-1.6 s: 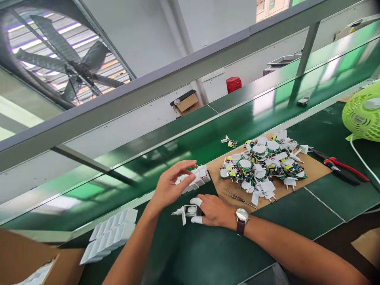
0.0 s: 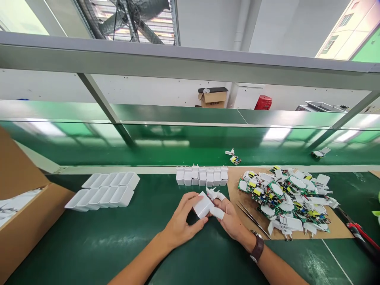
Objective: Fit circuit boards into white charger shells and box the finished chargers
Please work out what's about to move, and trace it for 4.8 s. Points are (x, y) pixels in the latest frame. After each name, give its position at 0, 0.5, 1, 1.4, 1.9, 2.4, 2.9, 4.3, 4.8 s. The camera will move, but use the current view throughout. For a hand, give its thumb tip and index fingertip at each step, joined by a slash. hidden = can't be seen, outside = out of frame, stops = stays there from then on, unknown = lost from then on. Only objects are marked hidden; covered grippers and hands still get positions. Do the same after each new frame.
white charger with plug cap: (204, 205) (201, 205) (204, 205) (205, 208) (200, 208) (198, 206) (163, 181) (172, 177) (172, 177)
circuit board with yellow transformer and plug cap: (234, 158) (234, 158) (234, 158) (234, 158) (234, 158) (234, 158) (234, 158) (189, 173) (201, 216)
left hand: (202, 217)/(202, 199) (202, 217)/(193, 197) (201, 218)/(200, 203) (198, 216)/(200, 217) (206, 217)/(208, 210) (208, 214)/(204, 215) (171, 191)/(164, 185) (199, 191)/(198, 182) (149, 197)/(155, 187)
right hand: (207, 209)/(207, 196) (205, 209)/(193, 216) (202, 218)/(208, 202) (204, 219)/(208, 192) (204, 222)/(206, 189) (205, 222)/(206, 190) (204, 223)/(204, 195) (232, 190)/(227, 182) (209, 222)/(205, 200)

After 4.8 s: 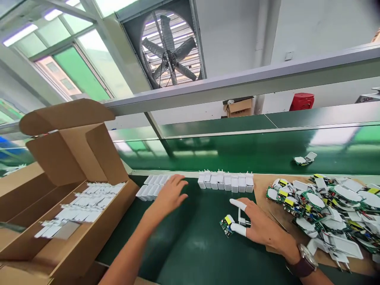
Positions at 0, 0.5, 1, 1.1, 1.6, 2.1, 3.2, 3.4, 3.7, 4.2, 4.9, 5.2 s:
circuit board with yellow transformer and plug cap: (230, 225) (231, 223) (231, 216) (234, 208) (237, 197) (235, 194) (229, 204) (229, 203) (229, 203) (228, 202) (227, 205) (222, 203)
white charger shell: hidden (176, 198) (208, 208) (217, 210) (220, 209) (218, 210) (220, 208) (221, 207) (220, 208) (221, 208) (223, 209) (225, 209)
left hand: (184, 194)/(188, 187) (181, 199)/(181, 198) (207, 205)/(211, 205) (216, 204)/(219, 209) (219, 217)/(227, 207) (219, 211)/(221, 216) (220, 212)/(222, 189) (220, 212)/(222, 190) (221, 212)/(222, 191) (221, 212)/(223, 190) (226, 217)/(227, 193) (223, 213)/(227, 200)
right hand: (234, 224)/(229, 203) (240, 230)/(229, 216) (241, 223)/(229, 210) (243, 217)/(231, 204) (243, 207)/(236, 190) (243, 205)/(238, 188) (239, 218)/(228, 198) (238, 217)/(228, 197) (239, 217)/(229, 197) (238, 217)/(229, 197) (232, 219)/(229, 198) (236, 211)/(229, 203)

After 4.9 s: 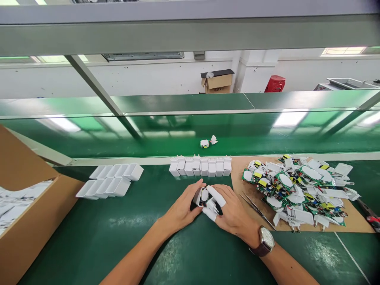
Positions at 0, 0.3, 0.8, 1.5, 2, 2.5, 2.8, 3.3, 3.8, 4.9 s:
circuit board with yellow transformer and plug cap: (204, 197) (199, 194) (197, 191) (196, 194) (195, 192) (196, 194) (197, 196) (198, 197) (199, 195) (204, 191)
green circuit board with white pad and plug cap: (208, 142) (208, 142) (208, 142) (208, 142) (186, 137) (245, 189) (240, 192) stops
left hand: (202, 205)/(204, 181) (199, 203)/(203, 187) (196, 201)/(190, 173) (189, 156)/(191, 148) (192, 144)/(189, 135) (250, 203)/(258, 185) (245, 179)/(246, 167) (195, 193)/(197, 186) (194, 201)/(198, 188) (205, 213)/(199, 190)
right hand: (209, 207)/(206, 188) (213, 200)/(206, 192) (209, 204)/(198, 196) (209, 206)/(200, 199) (209, 212)/(209, 212) unknown

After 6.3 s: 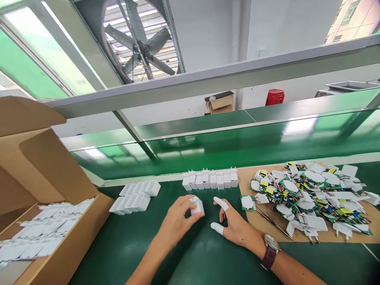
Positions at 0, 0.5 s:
white charger shell: (197, 206) (179, 180)
left hand: (199, 211)/(194, 210) (186, 185)/(183, 177)

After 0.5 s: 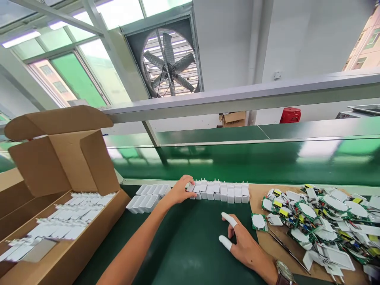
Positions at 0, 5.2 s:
bunch of finished white chargers: (205, 191) (188, 231)
left hand: (197, 195)/(194, 185) (186, 243)/(193, 226)
right hand: (225, 236)/(222, 215) (228, 236)/(226, 224)

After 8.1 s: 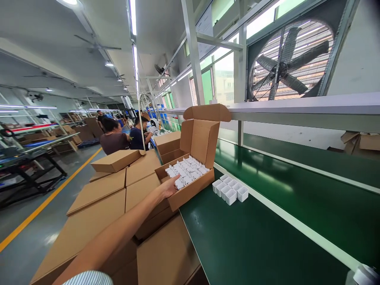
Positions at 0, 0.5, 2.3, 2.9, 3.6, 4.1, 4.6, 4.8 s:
bunch of finished white chargers: (365, 277) (365, 277) (277, 262) (169, 157) (167, 176) stops
left hand: (182, 172)/(179, 182) (184, 153)/(183, 151) outside/(276, 222) (176, 166)/(168, 144) (169, 172)/(168, 168) (168, 174)/(167, 170) (220, 197)/(223, 190) (228, 204)/(228, 201)

